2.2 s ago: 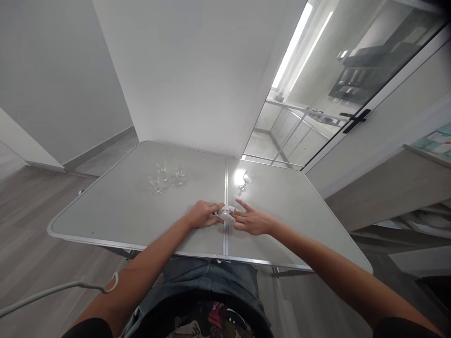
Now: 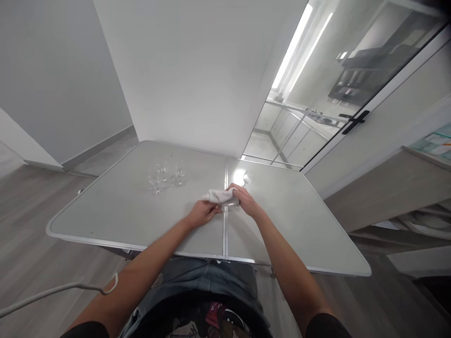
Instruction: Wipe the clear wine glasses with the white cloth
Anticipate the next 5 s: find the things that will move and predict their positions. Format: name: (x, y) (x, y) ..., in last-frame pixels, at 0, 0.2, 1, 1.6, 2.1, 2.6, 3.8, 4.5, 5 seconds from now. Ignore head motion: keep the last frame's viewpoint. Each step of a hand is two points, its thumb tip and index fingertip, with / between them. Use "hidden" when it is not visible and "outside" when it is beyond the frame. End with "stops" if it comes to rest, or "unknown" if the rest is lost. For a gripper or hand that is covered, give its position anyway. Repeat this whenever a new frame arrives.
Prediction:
white cloth: (221, 196) (218, 186) (212, 188) (225, 185) (217, 183) hidden hidden (205, 198) (218, 200)
clear wine glass: (225, 204) (222, 198) (214, 198) (221, 193) (217, 194) (223, 199) (221, 197) (207, 188) (214, 190)
left hand: (220, 210)/(219, 209) (217, 204)/(214, 207) (211, 205)/(210, 208) (216, 203)/(214, 205) (213, 199)/(212, 201) (215, 203)/(213, 206) (217, 205)/(214, 207) (211, 196)/(210, 200) (210, 196)/(211, 197)
right hand: (232, 193)/(226, 197) (234, 188)/(225, 188) (210, 199)/(207, 198) (234, 182)/(233, 184) (222, 195)/(215, 189) unknown

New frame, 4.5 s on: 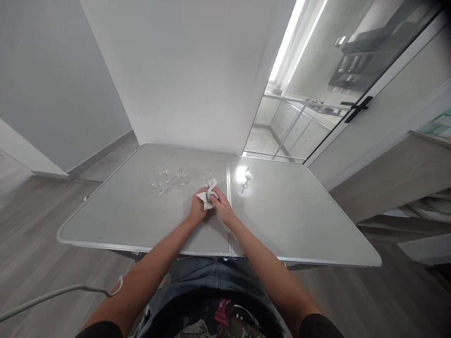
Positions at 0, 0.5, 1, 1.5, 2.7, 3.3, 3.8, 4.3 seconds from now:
white cloth: (207, 197) (221, 198) (216, 202) (220, 200) (221, 205) (216, 204) (216, 198) (219, 201)
left hand: (213, 195)/(213, 198) (213, 194)/(214, 196) (214, 195)/(212, 184) stops
right hand: (213, 194)/(212, 197) (221, 196)/(226, 195) (215, 201)/(217, 193) (223, 199)/(219, 199) (218, 198)/(215, 201) (214, 201)/(214, 202) (215, 204)/(215, 200) (217, 199)/(216, 198)

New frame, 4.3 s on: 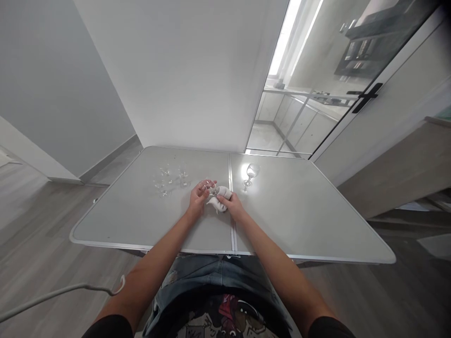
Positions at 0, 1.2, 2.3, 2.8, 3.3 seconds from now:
white cloth: (221, 199) (226, 190) hidden (220, 197) (221, 198)
left hand: (209, 191)/(211, 182) (211, 190)/(201, 179) (215, 192)/(212, 190) (213, 190)/(211, 190) unknown
right hand: (218, 198)/(217, 197) (229, 187)/(226, 186) unknown

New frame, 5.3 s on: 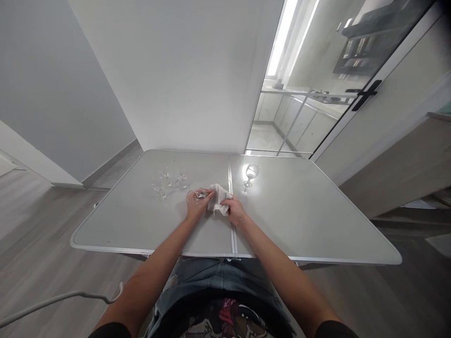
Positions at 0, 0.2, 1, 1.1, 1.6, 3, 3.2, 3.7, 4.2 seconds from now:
white cloth: hidden (220, 199) (218, 201) (218, 200) (215, 208) (224, 201) (225, 202) (274, 198) (265, 191)
clear wine glass: (202, 196) (202, 196) (205, 185) (204, 184) (198, 184) (218, 196) (221, 196) (280, 182) (270, 179)
left hand: (214, 193)/(211, 193) (215, 194)/(212, 194) (211, 191)/(209, 195) (211, 190)/(209, 193) (207, 188)/(207, 193) (220, 201)/(219, 198) (221, 201)/(217, 190) (219, 196)/(218, 198) (218, 196)/(218, 200)

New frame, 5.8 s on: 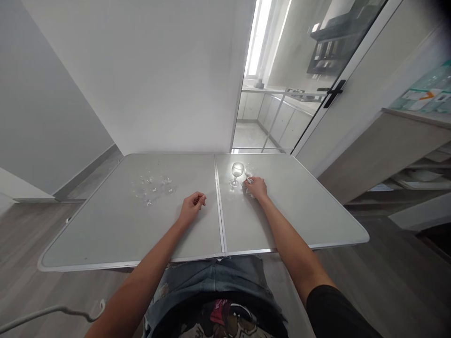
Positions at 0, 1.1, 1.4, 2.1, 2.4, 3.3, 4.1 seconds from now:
white cloth: (247, 187) (252, 189) (259, 195) (228, 184) (205, 183) (210, 200) (211, 204)
clear wine glass: (168, 184) (168, 185) (170, 184) (200, 193) (199, 195) (205, 203) (206, 205)
left hand: (204, 197)/(205, 202) (176, 184)/(167, 182) (175, 184)/(172, 184) (197, 200)/(196, 193) (197, 201)/(196, 194) (201, 208)/(204, 201) (202, 209)/(205, 206)
right hand: (245, 182)/(246, 183) (247, 186)/(251, 185) (255, 193)/(257, 188) (233, 181)/(228, 175) (210, 192)/(207, 189) (222, 211)/(205, 202) (222, 213)/(205, 210)

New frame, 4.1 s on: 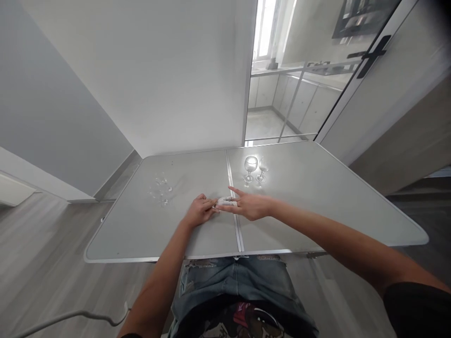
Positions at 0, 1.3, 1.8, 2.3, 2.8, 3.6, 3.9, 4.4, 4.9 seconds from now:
white cloth: (225, 203) (226, 200) (223, 201) (224, 203) (224, 201) (225, 197) (225, 198) (228, 210) (228, 191)
clear wine glass: (221, 204) (222, 201) (221, 202) (221, 204) (221, 202) (221, 199) (222, 199) (224, 210) (219, 193)
left hand: (217, 208)/(219, 205) (216, 201)/(217, 198) (219, 206)/(219, 199) (219, 207)/(220, 200) (218, 208)/(220, 199) (219, 205)/(219, 197) (219, 205)/(220, 197) (220, 216)/(216, 221) (217, 200)/(214, 192)
right hand: (237, 212)/(219, 209) (231, 198)/(226, 184) (230, 203)/(218, 190) (230, 204)/(215, 195) (232, 203)/(218, 188) (232, 197)/(219, 182) (232, 196)/(226, 174) (243, 216)/(222, 224) (237, 186)/(232, 169)

